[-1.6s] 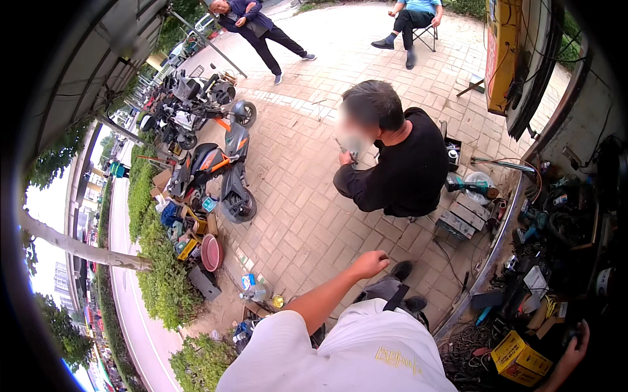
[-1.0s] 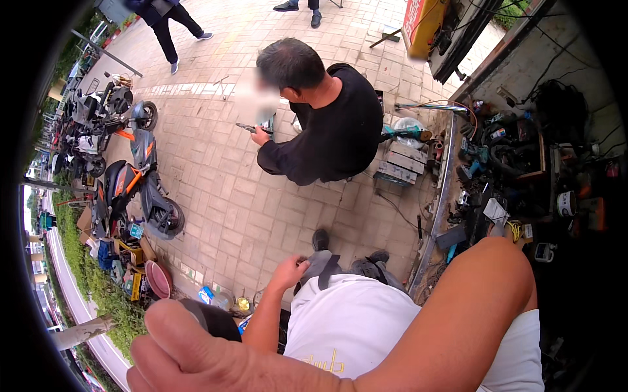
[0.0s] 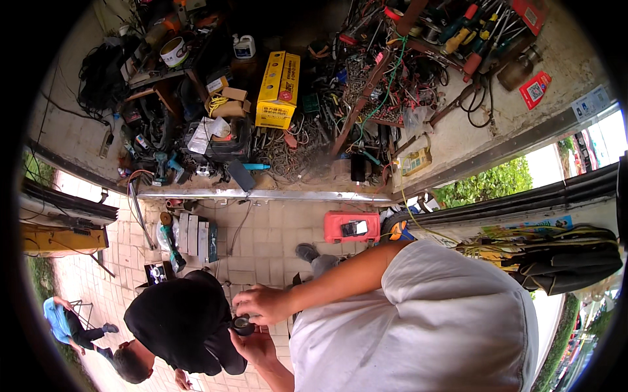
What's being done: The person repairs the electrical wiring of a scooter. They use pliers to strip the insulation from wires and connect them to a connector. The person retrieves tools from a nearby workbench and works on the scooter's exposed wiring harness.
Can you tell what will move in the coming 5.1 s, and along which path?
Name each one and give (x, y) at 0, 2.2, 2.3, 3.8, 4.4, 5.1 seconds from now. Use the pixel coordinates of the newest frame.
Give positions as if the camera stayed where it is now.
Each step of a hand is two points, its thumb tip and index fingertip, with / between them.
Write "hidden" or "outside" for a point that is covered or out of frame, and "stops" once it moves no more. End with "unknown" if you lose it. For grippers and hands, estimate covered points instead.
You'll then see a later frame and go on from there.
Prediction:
yellow and black pliers: hidden hidden hidden (345, 120) (287, 146) (261, 222)
black electrical tape roll: (242, 324) (313, 332) (312, 333) (314, 340) (273, 211) (267, 227)
left hand: (230, 332)/(235, 317) (302, 322)/(305, 321) (300, 321)/(304, 321) (304, 329)/(308, 329) (266, 195)/(272, 207) (265, 216)/(266, 226)
right hand: (254, 319)/(243, 316) (319, 142)/(322, 144) (321, 138)/(324, 139) (362, 124)/(357, 124) (300, 146)/(299, 150) (333, 121)/(337, 123)

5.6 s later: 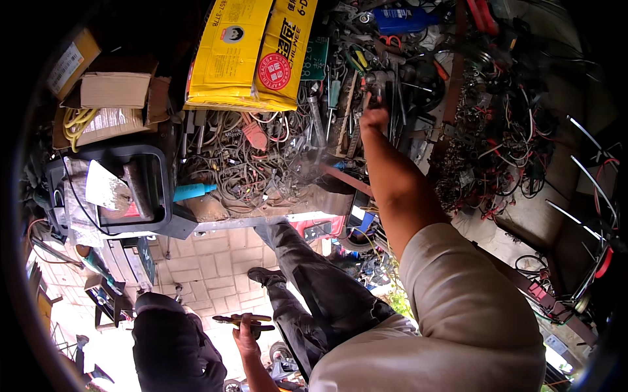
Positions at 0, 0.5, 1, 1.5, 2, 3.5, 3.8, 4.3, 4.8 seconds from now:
yellow and black pliers: (243, 320) (247, 330) (255, 329) (268, 359) outside outside outside outside outside
black electrical tape roll: (255, 331) (259, 340) (263, 336) hidden hidden hidden hidden outside outside
left hand: (244, 314)/(248, 314) (249, 325)/(253, 326) (253, 324)/(255, 322) (269, 359)/(275, 349) outside/(291, 391) outside outside outside outside
right hand: (363, 101)/(371, 104) (319, 99)/(326, 102) (376, 93)/(389, 92) (258, 347)/(251, 339) outside outside outside outside outside

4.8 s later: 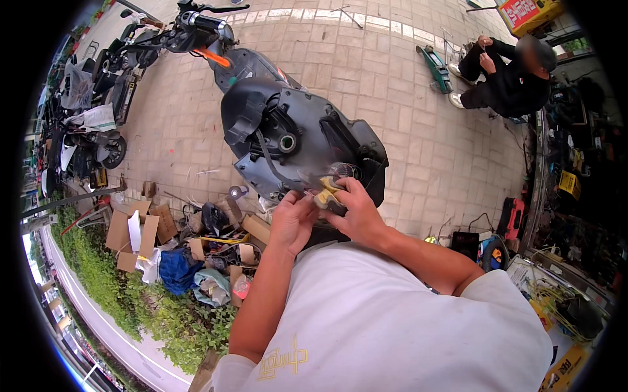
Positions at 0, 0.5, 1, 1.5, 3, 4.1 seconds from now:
yellow and black pliers: (328, 193) (339, 218) (363, 233) (362, 237) (328, 229) (314, 219)
black cable with white connector: (295, 190) (300, 204) (284, 206) (301, 205) stops
left hand: (307, 193)/(310, 187) (299, 207)/(307, 190) (274, 193)/(294, 190) (284, 186)/(288, 187) (299, 205)/(303, 188) (298, 205)/(306, 194)
right hand: (326, 214)/(328, 196) (336, 239)/(336, 226) (338, 255)/(353, 220) (355, 248)/(348, 213) (317, 249)/(328, 246) (305, 236)/(313, 235)

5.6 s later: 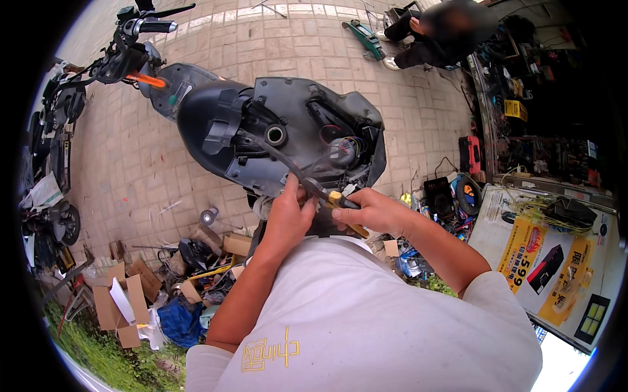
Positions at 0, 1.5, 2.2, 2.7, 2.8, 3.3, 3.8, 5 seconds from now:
yellow and black pliers: (336, 199) (332, 198) (331, 199) (303, 170) (299, 169) (299, 157) (289, 142) (306, 97)
black cable with white connector: (311, 191) (309, 191) (309, 192) (290, 181) (288, 181) (288, 174) (280, 175) (286, 116)
left hand: (312, 200)/(300, 166) (309, 202)/(299, 167) (313, 200)/(301, 169) (304, 201)/(305, 176) (303, 202)/(306, 177) (296, 183)/(295, 177) (285, 178)/(276, 170) (263, 109)/(276, 102)
right hand: (333, 214)/(340, 223) (330, 208)/(334, 219) (329, 210)/(334, 224) (299, 199)/(309, 187) (297, 197)/(308, 187) (304, 180)/(304, 174) (300, 163)/(294, 148) (293, 111)/(287, 117)

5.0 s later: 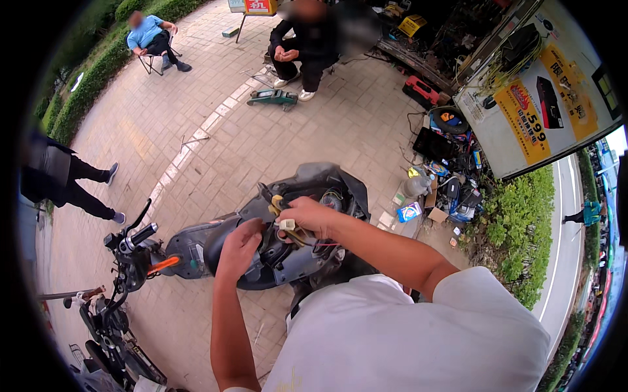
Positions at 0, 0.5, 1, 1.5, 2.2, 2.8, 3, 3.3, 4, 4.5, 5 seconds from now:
yellow and black pliers: (275, 204) (297, 224) (283, 239) (286, 244) (281, 247) (283, 246) (286, 243) (281, 248) stops
black cable with white connector: (275, 225) (251, 204) (250, 206) (260, 208) (258, 208) (260, 209) (262, 208) (260, 208) (262, 208) (264, 204) (267, 205)
right hand: (276, 219)/(276, 225) (293, 234)/(294, 234) (292, 258)/(294, 246) (294, 265)/(297, 255) (282, 267)/(294, 264) (285, 269)/(295, 261) (289, 267)/(300, 257) (280, 268)/(293, 266) (278, 268)/(293, 268) (279, 266)/(295, 268) (276, 264)/(290, 264)

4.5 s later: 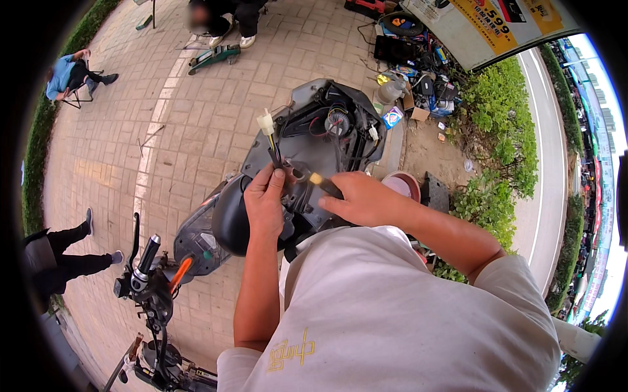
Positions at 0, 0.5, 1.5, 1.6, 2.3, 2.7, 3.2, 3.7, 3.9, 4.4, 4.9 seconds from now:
black cable with white connector: (272, 144) (276, 143) (289, 140) (291, 142) (296, 141) (293, 137) (291, 137) (287, 136) (284, 136) (283, 137) (291, 140)
right hand: (323, 203)/(338, 199) (318, 203)/(329, 197) (326, 200)/(340, 203) (326, 200)/(340, 203) (321, 198)/(333, 203) (320, 199)/(332, 205) (318, 200)/(330, 206) (316, 197)/(326, 205) (314, 197)/(321, 203) (318, 195)/(325, 202) (322, 196)/(330, 204)

